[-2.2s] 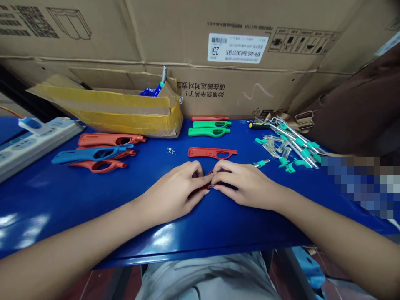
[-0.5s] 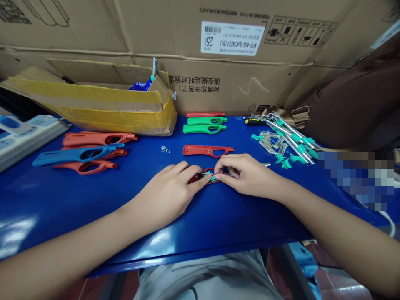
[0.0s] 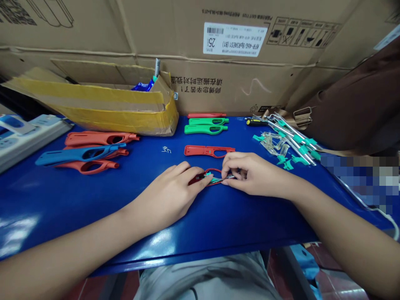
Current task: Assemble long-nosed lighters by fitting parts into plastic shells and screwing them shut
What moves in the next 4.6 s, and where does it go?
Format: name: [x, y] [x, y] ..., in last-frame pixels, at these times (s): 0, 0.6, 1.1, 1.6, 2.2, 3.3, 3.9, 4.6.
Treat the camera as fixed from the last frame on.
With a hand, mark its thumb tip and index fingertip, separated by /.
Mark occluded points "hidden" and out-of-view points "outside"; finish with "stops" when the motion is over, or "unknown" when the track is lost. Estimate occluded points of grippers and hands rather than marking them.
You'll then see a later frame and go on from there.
red lighter shell with trigger and metal nozzle: [208, 178] [208, 176] [208, 176] [207, 176] [209, 174] [215, 173] stops
left hand: [198, 189]/[212, 179] [198, 186]/[211, 177] [199, 187]/[209, 177] [199, 188]/[211, 179] [204, 182]/[213, 170] [202, 186]/[215, 170] [202, 190]/[217, 174] [204, 191]/[217, 174]
right hand: [224, 181]/[225, 182] [225, 176]/[222, 180] [225, 182]/[221, 182] [216, 176]/[219, 177] [220, 163]/[224, 167] [260, 142]/[265, 133] [262, 141]/[265, 132] [256, 136]/[252, 129]

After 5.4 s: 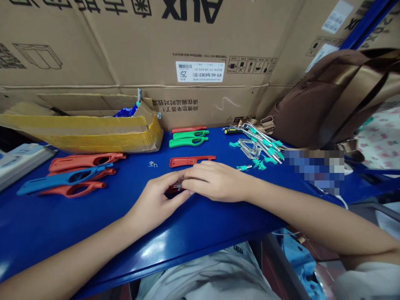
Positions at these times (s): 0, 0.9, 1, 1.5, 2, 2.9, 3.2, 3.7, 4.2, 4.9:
red lighter shell with trigger and metal nozzle: [178, 188] [191, 181] [191, 181] [192, 179] [195, 178] [197, 176] [197, 176] [194, 181] [198, 175] [197, 175]
clear plastic gas tank: [179, 185] [180, 171] [178, 171] [182, 179] [189, 192] [193, 185] [193, 184] [189, 176] [190, 179] [192, 190]
left hand: [192, 188]/[195, 173] [183, 177]/[186, 172] [180, 176]/[183, 177] [186, 186]/[186, 186] [191, 191]/[197, 183] [192, 187]/[190, 193] [191, 185]/[190, 191] [196, 181]/[197, 180] [193, 181]/[201, 175] [195, 188]/[200, 180]
right hand: [189, 187]/[185, 191] [212, 161]/[203, 158] [214, 163]/[204, 162] [215, 180]/[207, 179] [214, 178]/[211, 182] [206, 184]/[200, 182] [206, 186]/[203, 184] [208, 185]/[203, 184] [215, 182]/[209, 186] [211, 183]/[206, 185]

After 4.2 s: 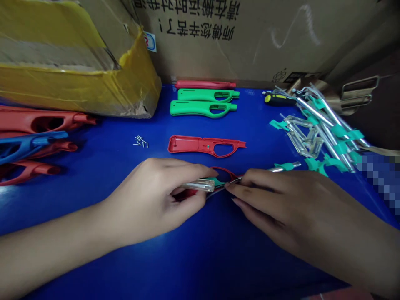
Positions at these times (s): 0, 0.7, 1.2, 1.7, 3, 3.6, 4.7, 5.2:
clear plastic gas tank: [199, 184] [200, 202] stops
left hand: [204, 189]/[220, 181] [206, 200]/[216, 186] stops
right hand: [245, 200]/[230, 198] [240, 204]/[227, 201] [235, 204]/[227, 205] [237, 200]/[234, 212] [234, 202]/[220, 195] [235, 200]/[227, 205] [234, 210]/[220, 197] [239, 205]/[224, 194]

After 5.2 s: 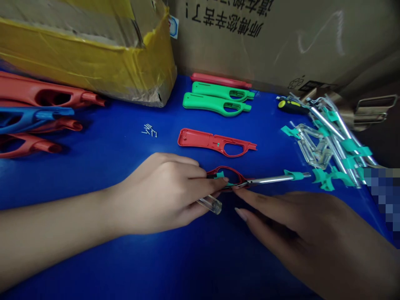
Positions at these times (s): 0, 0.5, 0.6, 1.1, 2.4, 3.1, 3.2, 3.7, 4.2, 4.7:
red lighter shell with trigger and metal nozzle: [219, 178] [219, 177] [219, 177] [220, 178] [206, 196] stops
clear plastic gas tank: [209, 203] [210, 204] [210, 204] [210, 204] [196, 186] [196, 183] [196, 184] [198, 187] stops
left hand: [215, 197]/[227, 183] [216, 196]/[227, 183] [216, 197]/[226, 184] [215, 195]/[222, 184] [199, 190]/[194, 183] [198, 177]/[200, 173] [198, 178]/[201, 175] [198, 179]/[202, 180] stops
right hand: [250, 208]/[232, 195] [248, 210]/[234, 196] [248, 211]/[233, 196] [254, 194]/[240, 194] [232, 191]/[237, 186] [232, 190]/[225, 191] [231, 190]/[224, 192] [231, 194]/[222, 198] [231, 193]/[222, 198] [228, 195]/[221, 201]

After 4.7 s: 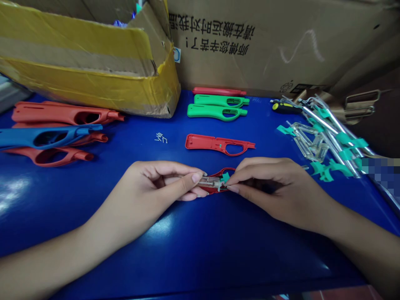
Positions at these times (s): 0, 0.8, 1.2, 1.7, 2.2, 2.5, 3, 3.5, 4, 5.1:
red lighter shell with trigger and metal nozzle: [216, 188] [216, 182] [216, 180] [216, 179] [216, 179] [216, 179] [216, 180] [215, 187] stops
left hand: [206, 174]/[208, 175] [208, 176]/[209, 177] [208, 177]/[208, 177] [209, 177]/[210, 177] [209, 180]/[210, 181] [209, 182]/[209, 183] [210, 182]/[212, 185] [207, 174]/[210, 175] [212, 173]/[210, 175] [214, 176]/[213, 174]

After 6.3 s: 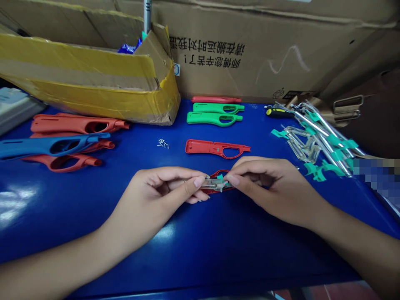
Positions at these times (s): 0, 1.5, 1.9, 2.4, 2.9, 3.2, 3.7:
clear plastic gas tank: [207, 183] [199, 186] [198, 187] [198, 184] [202, 185] [204, 184] [201, 187]
left hand: [211, 179]/[211, 180] [198, 190]/[207, 185] [197, 191]/[206, 182] [195, 191]/[208, 182] [197, 193]/[214, 185] [197, 192]/[214, 184] [195, 182]/[209, 170]
right hand: [228, 179]/[226, 186] [228, 190]/[217, 175] [232, 208]/[209, 187] [245, 165]/[223, 153] [237, 182]/[226, 172] [236, 180]/[226, 170] [244, 155]/[244, 156]

